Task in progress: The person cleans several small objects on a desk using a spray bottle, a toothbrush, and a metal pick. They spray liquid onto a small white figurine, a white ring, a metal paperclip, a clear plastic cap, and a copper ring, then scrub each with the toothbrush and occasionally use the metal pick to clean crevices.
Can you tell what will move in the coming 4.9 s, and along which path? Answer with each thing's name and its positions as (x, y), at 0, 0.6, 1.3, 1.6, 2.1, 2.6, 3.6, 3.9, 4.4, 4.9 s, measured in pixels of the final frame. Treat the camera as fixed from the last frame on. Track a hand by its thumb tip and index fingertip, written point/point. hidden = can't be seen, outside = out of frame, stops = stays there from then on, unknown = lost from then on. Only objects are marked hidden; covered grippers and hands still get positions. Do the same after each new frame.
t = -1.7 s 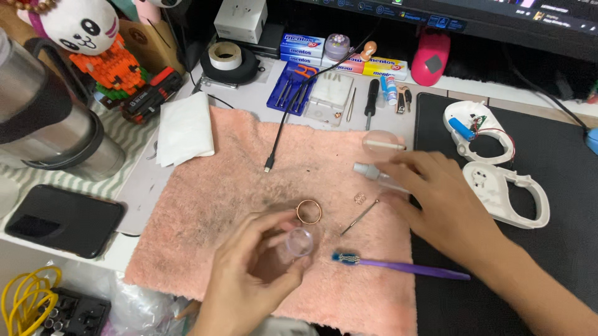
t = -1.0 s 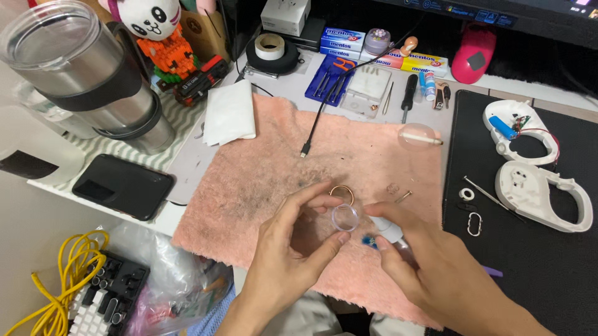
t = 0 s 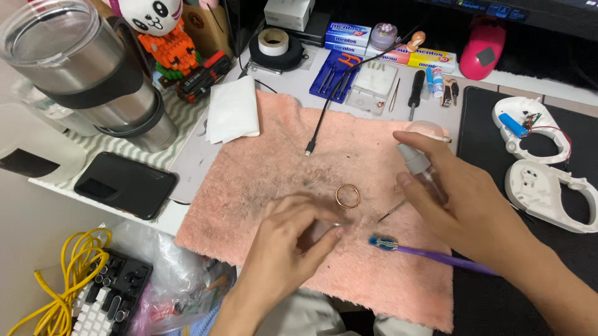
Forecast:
clear plastic cap: (326, 231) (327, 212) (337, 213) (335, 211) (332, 208) (338, 212) (354, 214) (350, 216) (351, 222) (353, 216)
clear spray bottle: (427, 182) (404, 233) (431, 170) (425, 167) (417, 161) stops
purple toothbrush: (435, 256) (435, 256) (435, 256) (435, 256) (435, 256) (435, 256) (409, 235) (406, 228) (420, 201) (418, 214)
left hand: (347, 234)/(345, 223) (315, 206)/(321, 190) (344, 230)/(333, 176) (345, 225)/(335, 182) (341, 218)/(333, 177) (347, 226)/(335, 177) (347, 227)/(358, 194) (344, 225)/(356, 194) (350, 226)/(359, 197) (355, 223)/(367, 194)
right hand: (404, 185)/(395, 139) (381, 240)/(366, 197) (408, 184)/(400, 131) (409, 168)/(382, 142) (358, 222)/(353, 187) (382, 210)/(373, 170) (404, 240)/(399, 238) (403, 236)/(401, 233) (422, 200)/(422, 203) (421, 222)/(415, 214)

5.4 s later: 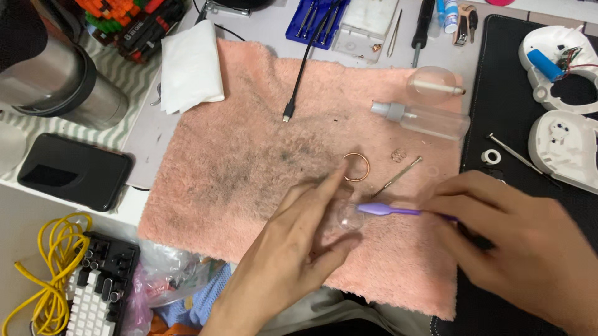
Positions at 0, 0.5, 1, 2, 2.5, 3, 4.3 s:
clear plastic cap: (347, 216) (350, 218) (349, 217) (475, 220) (500, 195) stops
purple toothbrush: (426, 214) (396, 209) (413, 217) outside outside (543, 253) (400, 219)
copper ring: (355, 167) (355, 167) (355, 167) (355, 167) (355, 167) (355, 167) (353, 211)
left hand: (361, 246)/(341, 162) (356, 237)/(349, 153) (358, 241)/(359, 159) (506, 249)/(526, 194) (546, 222)/(538, 160) (373, 194)/(381, 128) (356, 229)/(319, 152)
right hand: (437, 221)/(422, 208) (402, 217)/(387, 210) (416, 223)/(406, 219) outside outside (546, 259)/(535, 245) (415, 227)/(403, 214)

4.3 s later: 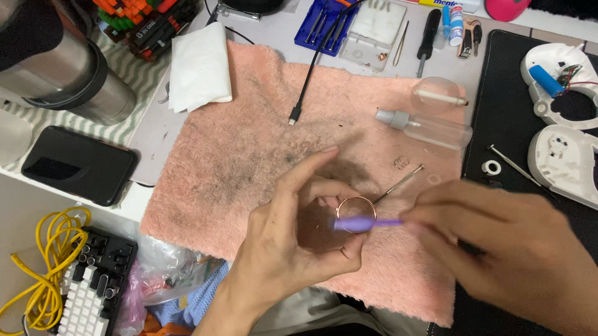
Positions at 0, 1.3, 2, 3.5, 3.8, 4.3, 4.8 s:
purple toothbrush: (404, 222) (537, 224) outside outside outside (581, 209) (557, 219)
copper ring: (356, 214) (364, 216) (497, 187) (496, 194) stops
small copper-colored button: (382, 56) (382, 56) (382, 56) (382, 56) (382, 56) (380, 56) (360, 60)
left hand: (360, 231)/(328, 154) (379, 244)/(367, 187) (528, 210)/(559, 166) (542, 180)/(584, 163) (527, 126)/(541, 122) (387, 56)/(392, 46) (367, 60)/(370, 39)
right hand: (418, 231)/(406, 218) (541, 229)/(535, 219) outside outside outside (586, 219)/(589, 206) (564, 230)/(551, 219)

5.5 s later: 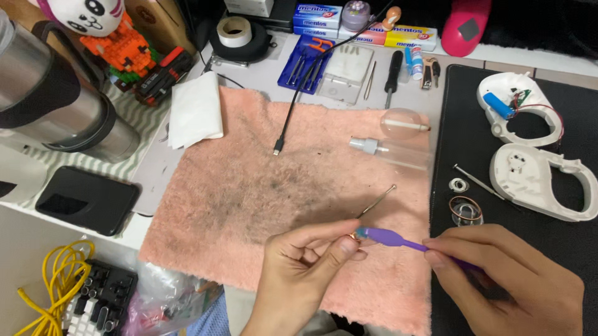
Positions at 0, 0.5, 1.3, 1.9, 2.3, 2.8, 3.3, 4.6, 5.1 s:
purple toothbrush: (425, 248) (402, 249) (406, 246) (476, 210) (515, 244) (531, 249) (549, 256) (512, 255) (512, 255)
small copper-colored button: (355, 237) (339, 239) (342, 245) hidden hidden hidden hidden hidden (350, 255)
left hand: (354, 246)/(358, 225) (344, 247)/(344, 227) (343, 249)/(336, 240) (322, 172)/(319, 160) (333, 92)/(337, 97) (332, 92)/(330, 104) (336, 102)/(335, 102) (360, 256)/(359, 251) (362, 265)/(357, 249)
right hand: (428, 248)/(425, 246) (407, 257)/(401, 246) (418, 249)/(411, 244) (476, 215)/(472, 205) (517, 245)/(514, 230) (531, 255)/(525, 239) (546, 264)/(541, 245) (363, 259)/(357, 265) (368, 255)/(360, 261)

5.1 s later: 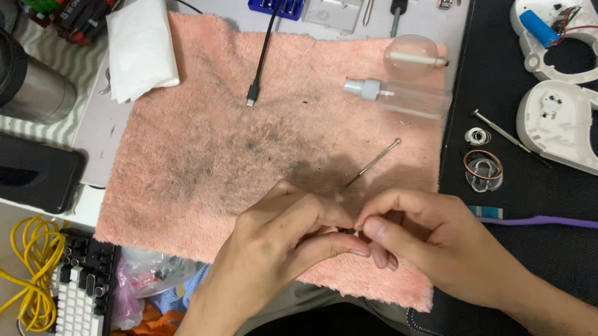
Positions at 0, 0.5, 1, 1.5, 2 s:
left hand: (363, 249)/(357, 230) (364, 257)/(365, 229) (348, 240)/(348, 222) stops
right hand: (369, 227)/(359, 233) (368, 222)/(367, 238) (372, 221)/(358, 218) (371, 224)/(362, 216) (373, 225)/(365, 216)

